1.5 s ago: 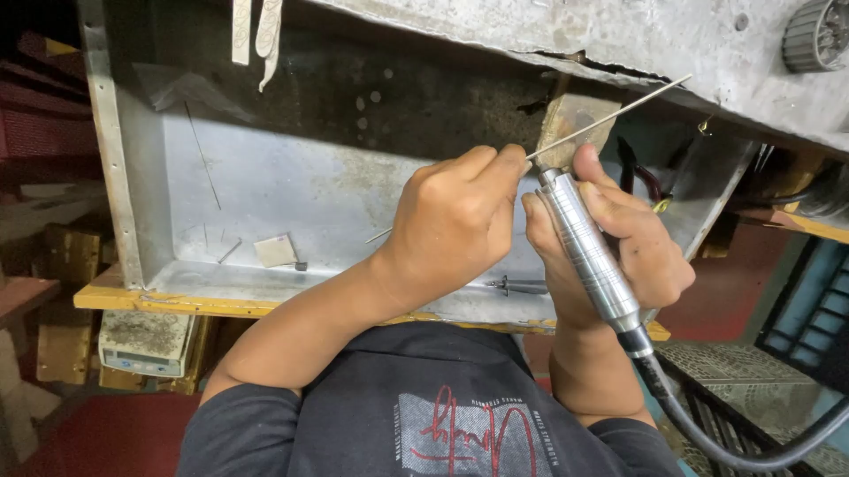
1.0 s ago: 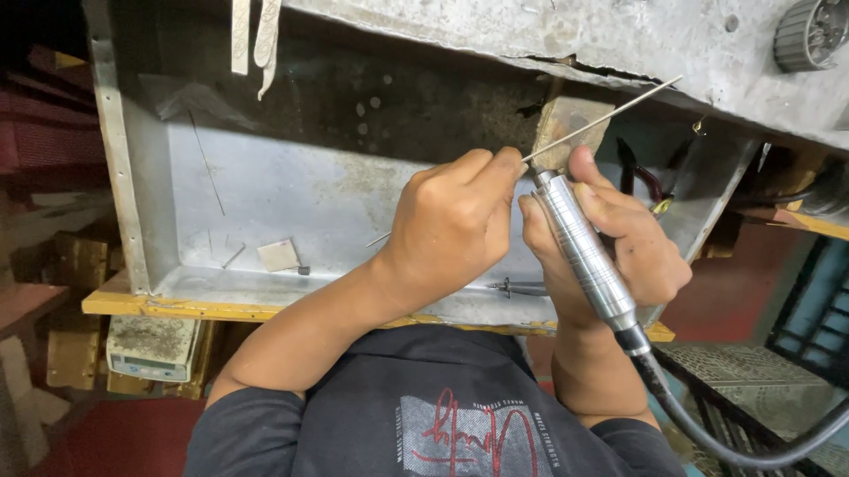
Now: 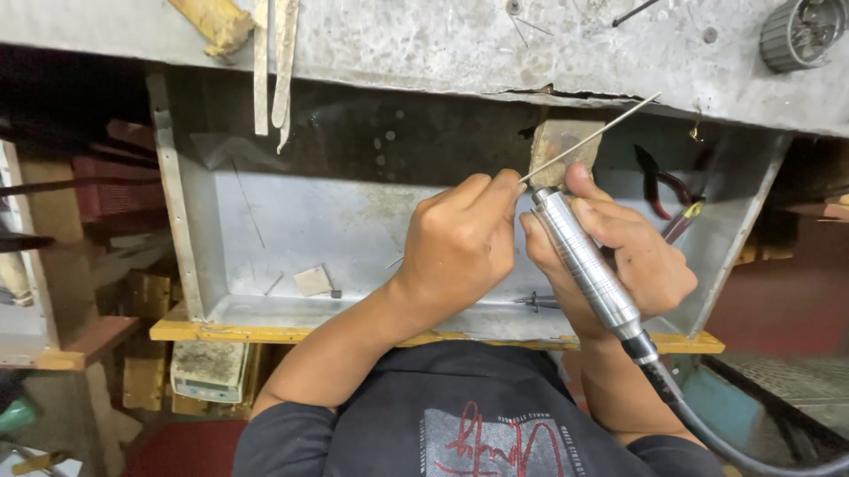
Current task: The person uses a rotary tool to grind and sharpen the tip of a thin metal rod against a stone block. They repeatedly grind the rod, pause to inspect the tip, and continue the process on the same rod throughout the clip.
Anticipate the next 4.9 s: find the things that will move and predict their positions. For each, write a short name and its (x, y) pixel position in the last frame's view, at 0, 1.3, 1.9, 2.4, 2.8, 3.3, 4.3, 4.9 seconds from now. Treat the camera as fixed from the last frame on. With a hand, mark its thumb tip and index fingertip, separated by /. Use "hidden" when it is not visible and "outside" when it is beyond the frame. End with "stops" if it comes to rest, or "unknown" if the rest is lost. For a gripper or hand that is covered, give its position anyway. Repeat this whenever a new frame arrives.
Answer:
left hand: (481, 204)/(507, 208) (481, 205)/(514, 195) (477, 209)/(516, 193) (489, 200)/(513, 200) (485, 203)/(510, 206) (478, 207)/(508, 206) (479, 205)/(511, 205) (513, 190)/(506, 216)

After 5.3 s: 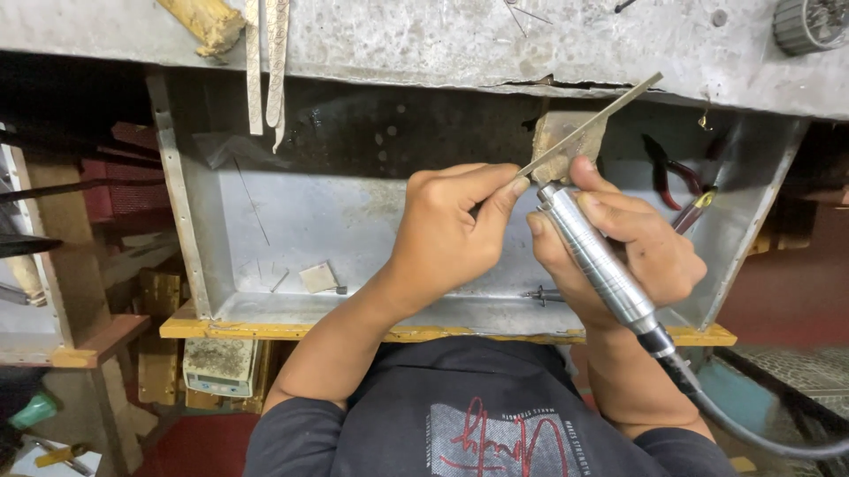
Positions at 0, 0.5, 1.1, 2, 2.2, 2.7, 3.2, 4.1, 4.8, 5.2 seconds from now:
thin flat metal rod: (527, 170) (530, 169) (531, 168) (531, 169) (531, 168) (531, 169) (527, 168) (541, 162) stops
silver rotary tool handpiece with flexible shaft: (597, 258) (591, 257) (587, 257) (589, 256) (591, 257) (579, 253) (598, 259) stops
left hand: (518, 179)/(503, 214) (511, 183)/(512, 201) (487, 192)/(512, 196) (491, 192)/(514, 196) (492, 190)/(512, 199) (482, 199)/(517, 182) (525, 182)/(525, 176) (509, 181)/(520, 184) (500, 184)/(519, 182) (496, 184)/(520, 180)
right hand: (532, 212)/(588, 211) (529, 208)/(587, 212) (523, 204)/(579, 215) (530, 198)/(585, 213) (532, 203)/(586, 213) (524, 196)/(574, 207) (535, 213)/(592, 212) (535, 205)/(594, 211) (529, 198)/(587, 214) (529, 194)/(589, 215)

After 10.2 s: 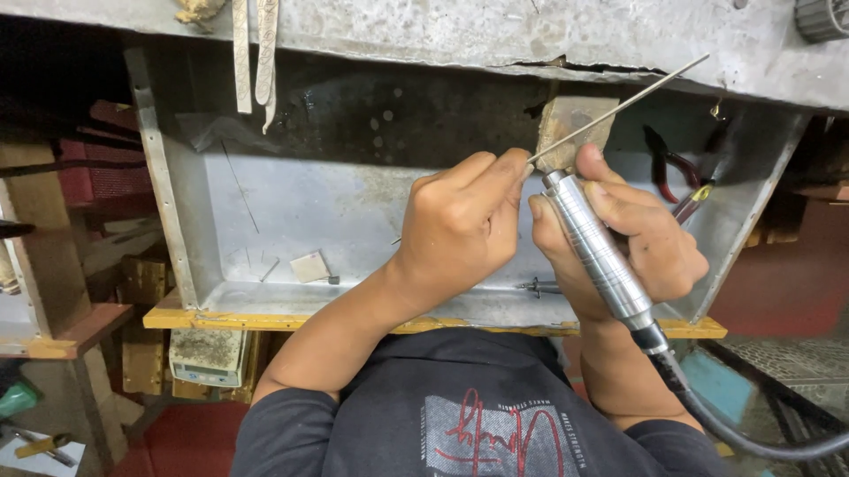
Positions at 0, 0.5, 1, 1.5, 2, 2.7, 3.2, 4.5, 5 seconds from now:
thin flat metal rod: (548, 148) (549, 150) (537, 158) (390, 237) (528, 354) (643, 404) (524, 289) (505, 251) (461, 240)
silver rotary tool handpiece with flexible shaft: (597, 249) (595, 249) (625, 270) (665, 220) (599, 262) (588, 293) (603, 294) (613, 329) (733, 318)
left hand: (502, 173)/(521, 181) (491, 180)/(523, 169) (506, 177)/(516, 178) (378, 254)/(388, 237) (519, 383)/(530, 364) (621, 408)/(648, 402) (540, 311)/(541, 295) (534, 264)/(533, 268) (467, 237)/(456, 201)
right hand: (541, 184)/(599, 204) (534, 175)/(592, 206) (560, 237)/(614, 217) (614, 154)/(619, 191) (582, 244)/(570, 224) (550, 263)/(545, 251) (567, 274)/(566, 262) (578, 319)/(576, 305) (703, 280)/(685, 273)

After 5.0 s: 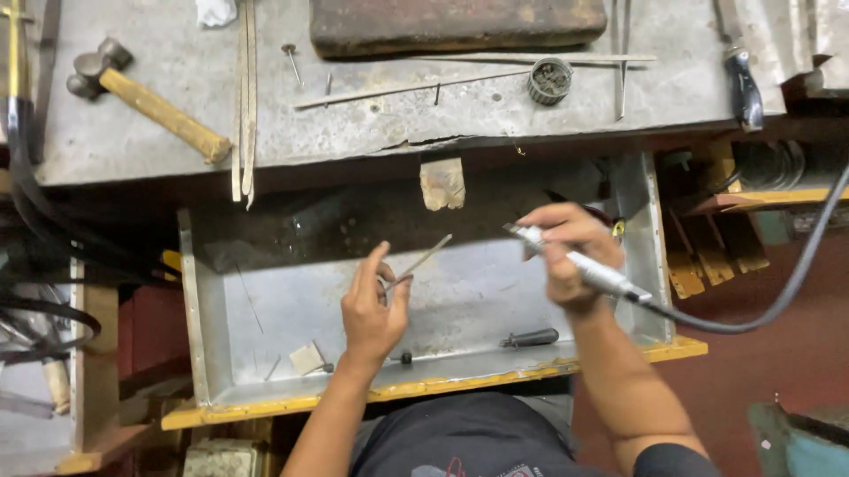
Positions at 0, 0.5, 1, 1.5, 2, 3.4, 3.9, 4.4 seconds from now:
thin flat metal rod: (399, 278) (420, 287) (426, 287) (420, 284) (404, 211) (413, 205) (422, 203) (428, 200)
silver rotary tool handpiece with flexible shaft: (578, 265) (652, 72) (640, 57) (671, 62) (568, 225) (456, 250) stops
left hand: (405, 277)/(387, 249) (424, 287)/(425, 285) (427, 288)/(428, 285) (416, 289)/(425, 273) (395, 222)/(403, 212) (406, 217)/(416, 212) (408, 218)/(415, 210) (403, 224)/(416, 212)
right hand: (541, 242)/(539, 247) (602, 40)/(605, 68) (589, 39)/(600, 70) (612, 30)/(616, 60) (531, 197)/(563, 184) (421, 235)/(447, 219) stops

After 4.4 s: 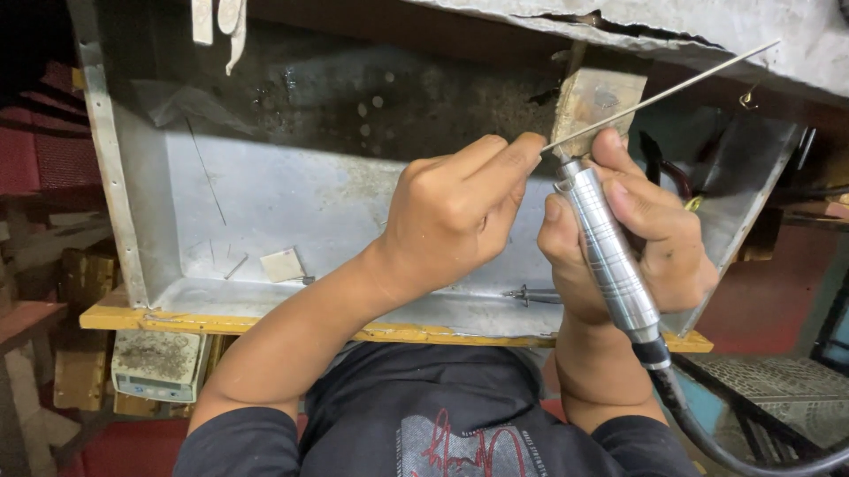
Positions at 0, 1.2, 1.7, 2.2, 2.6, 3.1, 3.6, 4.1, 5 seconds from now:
thin flat metal rod: (568, 138) (568, 137) (567, 132) (563, 133) (579, 125) (582, 124) stops
left hand: (503, 161)/(539, 152) (500, 163)/(538, 149) (497, 159)/(538, 147) (505, 158)/(536, 149) (516, 146)/(544, 137) (512, 150)/(544, 140) (505, 154)/(544, 139) stops
right hand: (552, 196)/(615, 196) (555, 186)/(614, 198) (547, 190)/(608, 197) (559, 180)/(615, 200) (564, 201)/(625, 198) (558, 193)/(623, 192) (556, 191)/(624, 189) (554, 178)/(622, 189) (553, 182)/(620, 192)

